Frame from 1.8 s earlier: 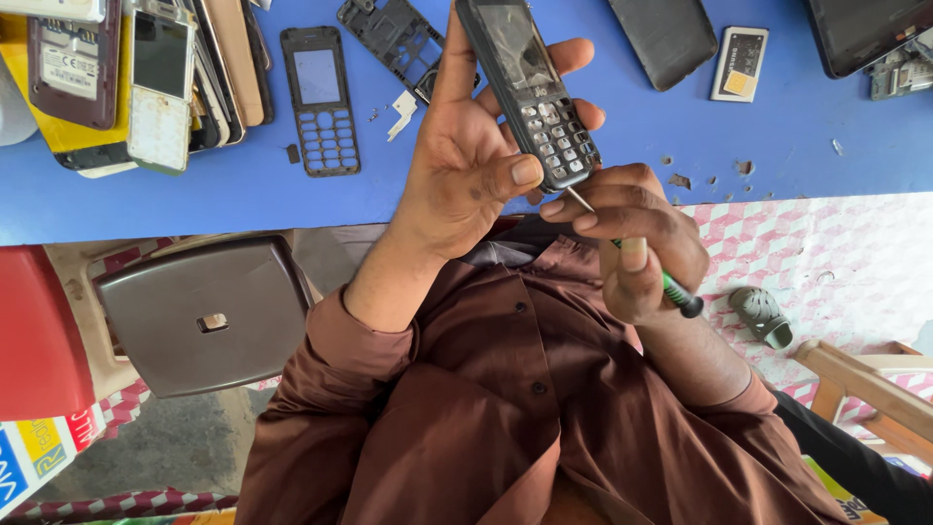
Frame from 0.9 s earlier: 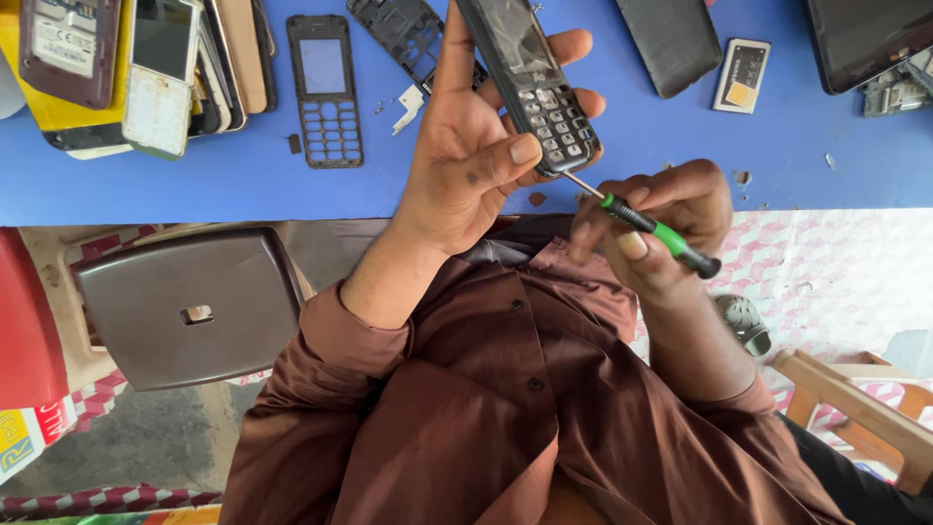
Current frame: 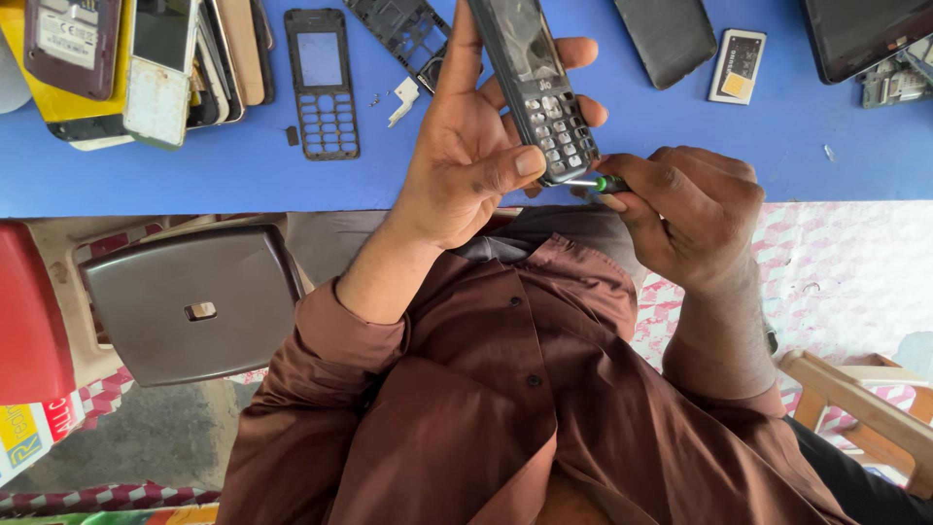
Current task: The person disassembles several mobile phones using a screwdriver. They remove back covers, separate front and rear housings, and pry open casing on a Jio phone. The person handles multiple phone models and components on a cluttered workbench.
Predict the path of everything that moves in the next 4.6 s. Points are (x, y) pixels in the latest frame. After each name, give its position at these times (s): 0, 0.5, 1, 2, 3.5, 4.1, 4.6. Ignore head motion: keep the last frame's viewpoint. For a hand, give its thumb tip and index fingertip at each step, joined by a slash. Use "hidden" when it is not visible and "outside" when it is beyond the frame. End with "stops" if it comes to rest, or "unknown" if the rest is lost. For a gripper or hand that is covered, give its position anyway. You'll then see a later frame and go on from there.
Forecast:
green and black screwdriver: (615, 185) (611, 200) (625, 227) (633, 229) (608, 218) (610, 218) (622, 215)
left hand: (532, 164)/outside (539, 168)/outside (553, 170)/outside (550, 177)/outside (554, 165)/outside (567, 162)/outside (556, 154)/outside
right hand: (596, 188)/(609, 165) (590, 199)/(603, 170) (605, 219)/(613, 201) (608, 218)/(609, 208) (588, 206)/(600, 182) (622, 219)/(590, 221) (594, 198)/(618, 169)

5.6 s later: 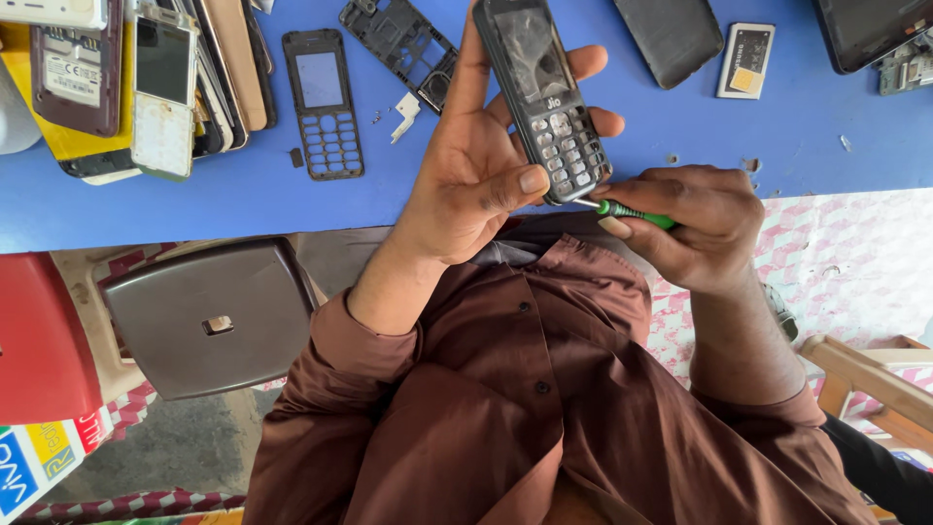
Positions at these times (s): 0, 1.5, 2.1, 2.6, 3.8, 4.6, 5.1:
Jio keypad phone body: (542, 96) (522, 84) (514, 83) (519, 86) (511, 86) (499, 80) (505, 99)
black Jio front housing: (545, 96) (527, 83) (518, 81) (524, 85) (515, 84) (501, 80) (507, 99)
green and black screwdriver: (634, 214) (638, 223) (613, 212) (609, 209) (597, 206) (649, 186) (643, 202)
left hand: (542, 179)/(489, 1) (579, 162)/(440, 18) (560, 161)/(430, 11) (561, 166)/(432, 10) (557, 162)/(424, 6) (512, 161)/outside (512, 193)/(448, 3)
right hand: (610, 218)/(615, 191) (627, 217)/(629, 203) (592, 194)/(601, 180) (585, 188)/(596, 181) (581, 185)/(594, 166) (624, 177)/(644, 147) (615, 186)/(617, 177)

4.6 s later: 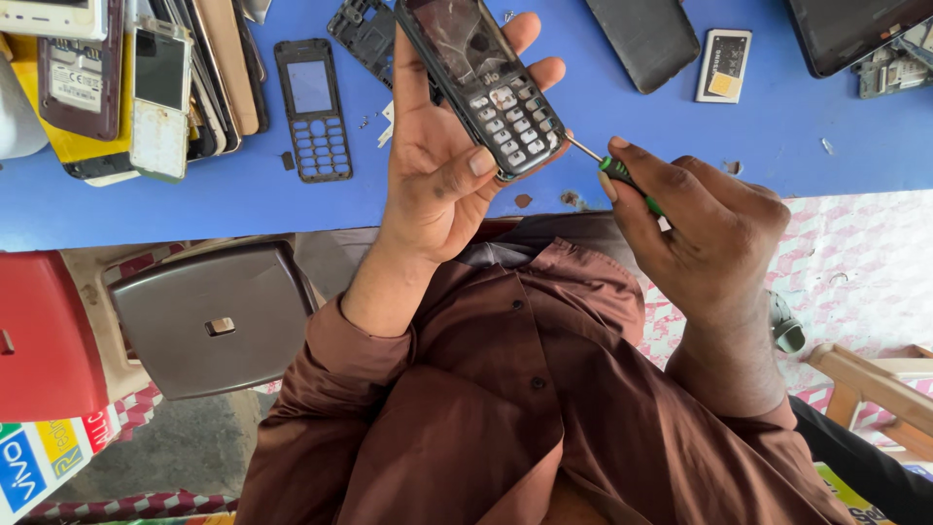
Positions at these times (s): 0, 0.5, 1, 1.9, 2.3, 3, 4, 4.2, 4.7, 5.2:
Jio keypad phone body: (480, 80) (485, 98) (486, 109) (489, 109) (514, 95) (531, 72) (528, 76) (531, 80) (538, 74) (507, 7)
black Jio front housing: (481, 80) (486, 98) (489, 109) (492, 109) (517, 95) (534, 72) (532, 75) (536, 78) (542, 73) (516, 6)
green and black screwdriver: (630, 181) (626, 198) (635, 211) (625, 217) (643, 211) (671, 191) (622, 180) (624, 183) (625, 181) (669, 148)
left hand: (490, 157)/outside (492, 187)/(429, 8) (512, 210)/outside (500, 203)/(438, 11) (526, 205)/outside (559, 169)/outside (556, 183)/outside (563, 177)/outside (566, 176)/outside (557, 92)/outside
right hand: (606, 172)/(622, 143) (598, 182)/(601, 173) (613, 199)/(611, 159) (609, 201)/(609, 166) (634, 195)/(633, 157) (655, 177)/(659, 139) (614, 154)/(627, 110) (614, 152)/(629, 108) (617, 151)/(634, 109) (647, 136)/(655, 101)

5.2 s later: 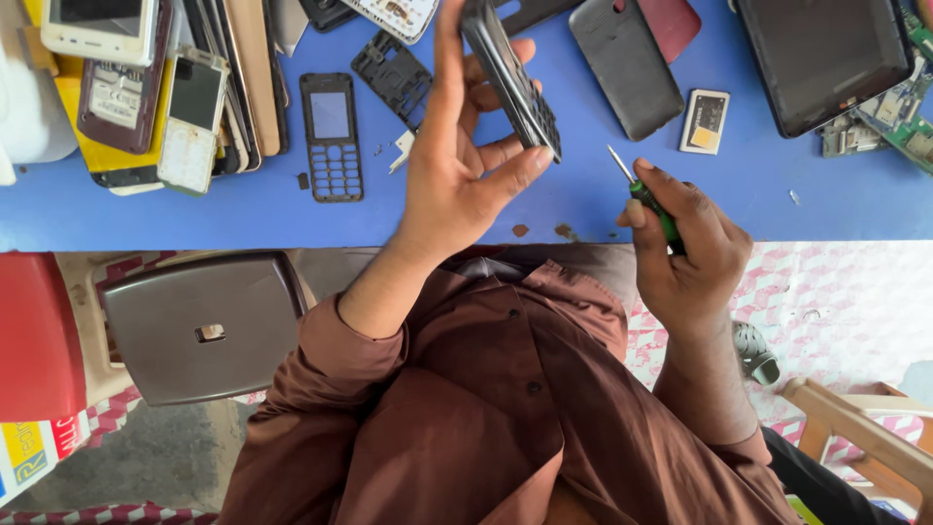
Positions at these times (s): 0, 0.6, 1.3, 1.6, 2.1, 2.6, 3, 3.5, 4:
Jio keypad phone body: (510, 79) (525, 85) stops
black Jio front housing: (518, 79) (532, 85) stops
green and black screwdriver: (652, 206) (587, 183) (584, 188) (583, 194) (576, 180) (575, 191) (576, 185) stops
left hand: (552, 152)/(447, 22) (564, 164)/(489, 32) (558, 160)/(484, 31) (558, 159)/(488, 37) (559, 158)/(493, 41) (557, 152)/(486, 33) (548, 160)/(488, 35) (546, 162)/(478, 39) (558, 166)/(486, 38)
right hand: (632, 193)/(639, 164) (574, 172)/(574, 141) (579, 171)/(573, 137) (575, 171)/(567, 137) (582, 173)/(572, 143) (559, 169)/(562, 142) (556, 164)/(563, 139) (559, 164)/(563, 137) (571, 167)/(561, 129)

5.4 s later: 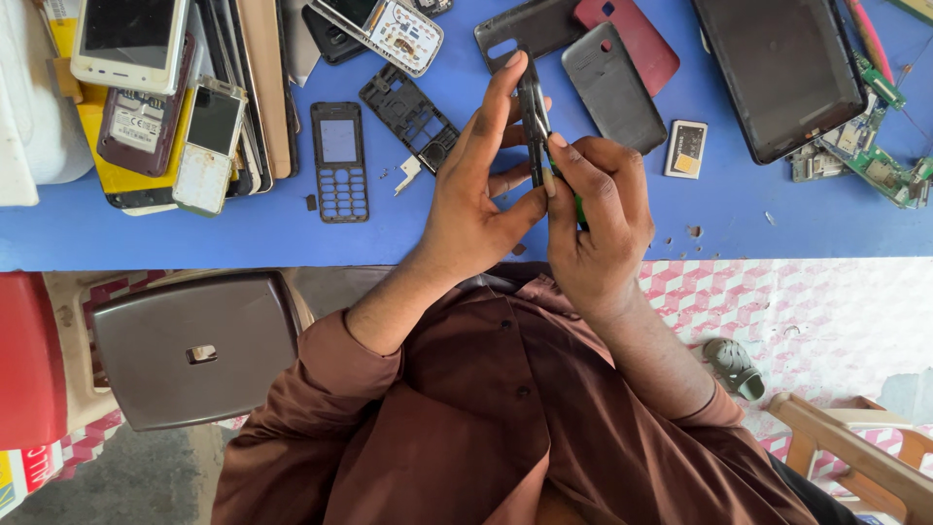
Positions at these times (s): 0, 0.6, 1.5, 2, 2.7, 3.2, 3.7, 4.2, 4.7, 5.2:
Jio keypad phone body: (532, 121) (535, 132) (541, 131) (555, 134) (540, 147) (547, 158) (545, 172) (563, 191) (568, 206) (565, 207)
black Jio front housing: (538, 121) (543, 132) (553, 133) (568, 133) (550, 144) (556, 154) (551, 168) (574, 189) (579, 204) (577, 202)
green and black screwdriver: (570, 193) (568, 190) (613, 194) (619, 195) (596, 215) (614, 205) (613, 197) (614, 210) (621, 214) (619, 218)
left hand: (549, 188)/(509, 70) (556, 192)/(529, 89) (557, 191)/(500, 77) (564, 182)/(524, 80) (526, 192)/(514, 87) (552, 207)/(522, 103) (531, 216)/(534, 110) (576, 211)/(563, 121) (572, 226)/(567, 139) (569, 217)/(564, 135)
right hand: (555, 172)/(559, 141) (574, 191)/(578, 171) (541, 234)/(587, 133) (552, 208)/(580, 139) (549, 207)/(574, 152) (555, 222)/(578, 146) (553, 239)/(573, 163) (561, 251)/(586, 187) (564, 246)/(590, 196) (560, 247)/(590, 197)

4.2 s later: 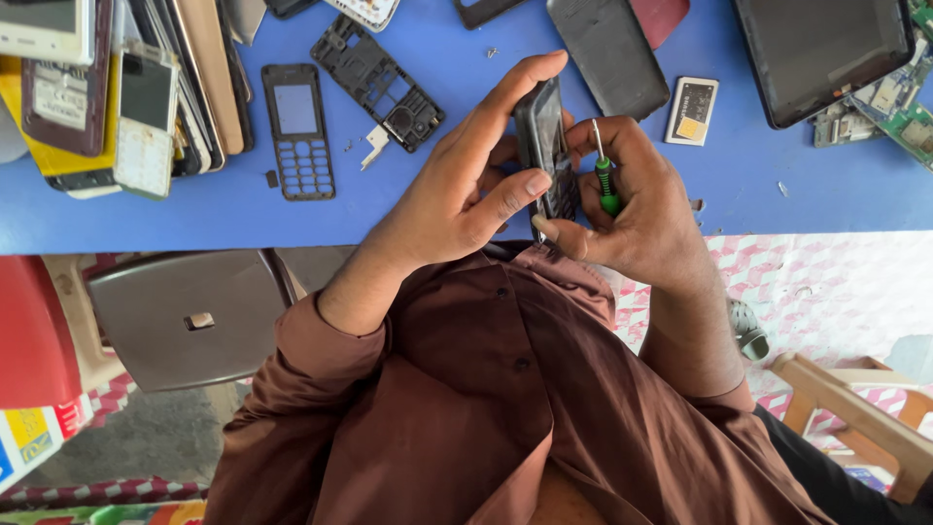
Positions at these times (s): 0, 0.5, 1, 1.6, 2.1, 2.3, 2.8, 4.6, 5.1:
Jio keypad phone body: (544, 157) (550, 175) (547, 175) (552, 173) (540, 152) (523, 134) (505, 144) (488, 114) (491, 117)
black Jio front housing: (551, 157) (558, 175) (556, 172) (562, 170) (605, 151) (635, 146) (599, 136) (564, 100) (564, 100)
green and black screwdriver: (605, 178) (613, 183) (612, 186) (615, 184) (612, 177) (635, 180) (652, 160) hidden (750, 65)
dark grey phone back cover: (608, 52) (608, 52) (608, 52) (608, 52) (608, 52) (608, 52) (608, 52) (673, 20) (673, 21)
left hand: (553, 184)/(540, 73) (552, 200)/(543, 97) (548, 190)/(541, 91) (547, 191)/(549, 99) (536, 174)/(529, 68) (506, 140)/(505, 47) (506, 151)/(462, 52) (478, 156)/(462, 124) (491, 161)/(482, 130)
right hand: (543, 226)/(574, 150) (547, 220)/(580, 161) (544, 220)/(580, 161) (529, 225)/(587, 150) (535, 212)/(581, 125) (575, 188)/(621, 90) (604, 150)/(615, 171) (743, 8)/(775, 37) (718, 65)/(740, 38)

